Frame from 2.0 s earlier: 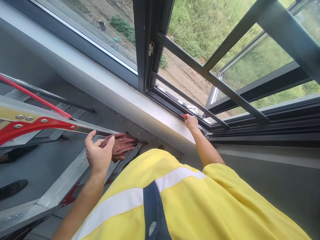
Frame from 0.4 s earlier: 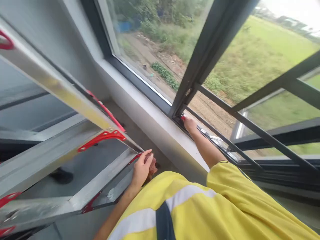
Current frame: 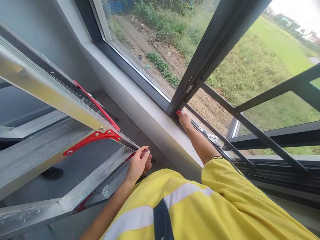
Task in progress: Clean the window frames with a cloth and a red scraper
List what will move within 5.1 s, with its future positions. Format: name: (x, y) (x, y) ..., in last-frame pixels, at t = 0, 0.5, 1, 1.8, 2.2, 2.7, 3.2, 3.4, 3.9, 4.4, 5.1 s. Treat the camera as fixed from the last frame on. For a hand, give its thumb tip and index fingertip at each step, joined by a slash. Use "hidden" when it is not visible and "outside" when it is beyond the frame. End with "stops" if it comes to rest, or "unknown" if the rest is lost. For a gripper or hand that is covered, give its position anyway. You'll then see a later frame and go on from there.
red scraper: (178, 113) (180, 113) (178, 114) (179, 113) (174, 116) (177, 114) (176, 114) (175, 115) stops
right hand: (180, 114)/(181, 115) (180, 115)/(181, 115) (179, 115)/(180, 115) (179, 116)/(180, 117) (177, 117)/(178, 118) (177, 115)/(178, 115) (177, 115)/(178, 116) (177, 116)/(178, 117) (176, 116)/(178, 117) (173, 116)/(175, 118) (173, 115)/(175, 117)

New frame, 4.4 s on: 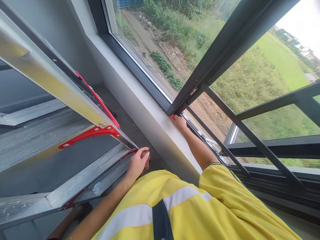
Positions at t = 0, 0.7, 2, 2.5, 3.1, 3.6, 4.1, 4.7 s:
maroon cloth: (146, 161) (146, 161) (148, 163) (172, 165) (175, 171) (174, 168) (174, 168) (172, 166)
red scraper: (172, 117) (173, 116) (178, 142) (215, 165) (215, 163) (220, 163) stops
left hand: (148, 153)/(149, 150) (148, 153)/(149, 150) (152, 154)/(151, 150) (177, 159)/(174, 155) (180, 164)/(177, 160) (178, 162)/(176, 159) stops
right hand: (173, 118)/(175, 120) (173, 116)/(174, 118) (183, 142)/(183, 135) (219, 171)/(218, 169) (220, 170)/(219, 168) (227, 169)/(227, 168) (228, 170)/(227, 170) (228, 172)/(227, 172)

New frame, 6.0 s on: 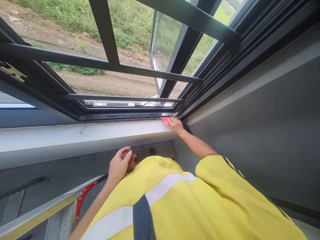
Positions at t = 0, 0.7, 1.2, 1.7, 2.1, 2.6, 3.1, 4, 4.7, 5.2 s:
maroon cloth: (131, 161) (134, 161) (134, 161) (134, 159) (133, 161) (129, 158) (117, 152) (74, 159) (133, 141) (158, 126)
red scraper: (166, 121) (166, 121) (166, 123) (165, 119) (164, 121) (154, 129) (138, 149) (133, 130) (160, 127) (166, 116)
left hand: (131, 152)/(130, 150) (134, 152)/(132, 150) (132, 152)/(131, 150) (133, 151)/(132, 149) (131, 152)/(130, 150) (128, 151)/(123, 144) (110, 153)/(116, 137) outside/(26, 148) (128, 140)/(132, 135) (153, 122)/(154, 118)
right hand: (171, 122)/(169, 120) (170, 124)/(170, 121) (170, 125)/(168, 122) (171, 121)/(169, 121) (170, 122)/(169, 120) (162, 129)/(159, 129) (141, 150)/(137, 149) (137, 132)/(133, 132) (165, 123)/(161, 124) (169, 115)/(168, 116)

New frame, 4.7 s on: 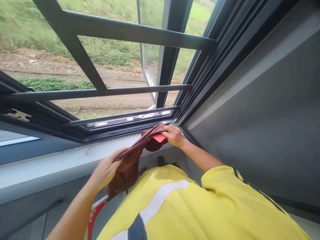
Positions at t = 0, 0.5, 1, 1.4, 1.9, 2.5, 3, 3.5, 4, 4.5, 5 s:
maroon cloth: (133, 157) (159, 136) (162, 135) (162, 135) (163, 133) (164, 135) (165, 132) (165, 132) (165, 132) (165, 132) (159, 137)
red scraper: (159, 137) (165, 124) (166, 124) (166, 124) (165, 122) (165, 124) (165, 121) (165, 119) (166, 120) (165, 120) (163, 137)
left hand: (126, 157)/(131, 151) (152, 133)/(153, 129) (158, 135)/(161, 129) (158, 134)/(161, 128) (157, 135)/(160, 129) (162, 136)/(163, 130) (160, 136)/(162, 130) (160, 136)/(161, 129) (159, 135)/(161, 129) (160, 135)/(160, 129) (161, 134)/(162, 134)
right hand: (163, 133)/(159, 134) (168, 123)/(168, 123) (170, 121)/(170, 122) (169, 121)/(170, 122) (168, 121)/(169, 122) (169, 122)/(170, 122) (170, 119)/(170, 120) (171, 118)/(171, 119) (171, 119)/(171, 118) (170, 121)/(171, 122) (169, 137)/(168, 134)

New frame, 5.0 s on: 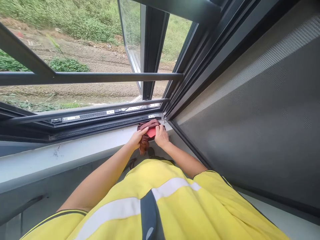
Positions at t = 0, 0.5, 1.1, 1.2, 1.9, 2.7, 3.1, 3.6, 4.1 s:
red scraper: (151, 132) (154, 130) (160, 129) (160, 127) (161, 130) stops
left hand: (149, 129)/(150, 129) (151, 131)/(149, 128) (157, 130)/(158, 125) (155, 130)/(156, 124) (156, 129)/(159, 125) stops
right hand: (157, 131)/(156, 128) (153, 128)/(154, 129) (161, 125)/(162, 127) (160, 124)/(161, 127) (162, 123)/(164, 126) stops

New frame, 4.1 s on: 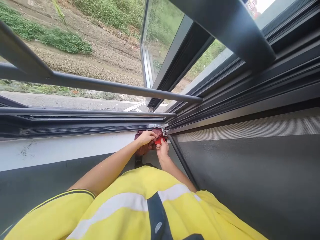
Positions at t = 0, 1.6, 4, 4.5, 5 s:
maroon cloth: (150, 139) (153, 135) (157, 138) (155, 137) (139, 151)
red scraper: (159, 140) (159, 136) (167, 126) (159, 147) (133, 169)
right hand: (162, 136)/(163, 140) (159, 134)/(160, 136) (163, 125)/(162, 128) (162, 151)/(159, 147) unknown

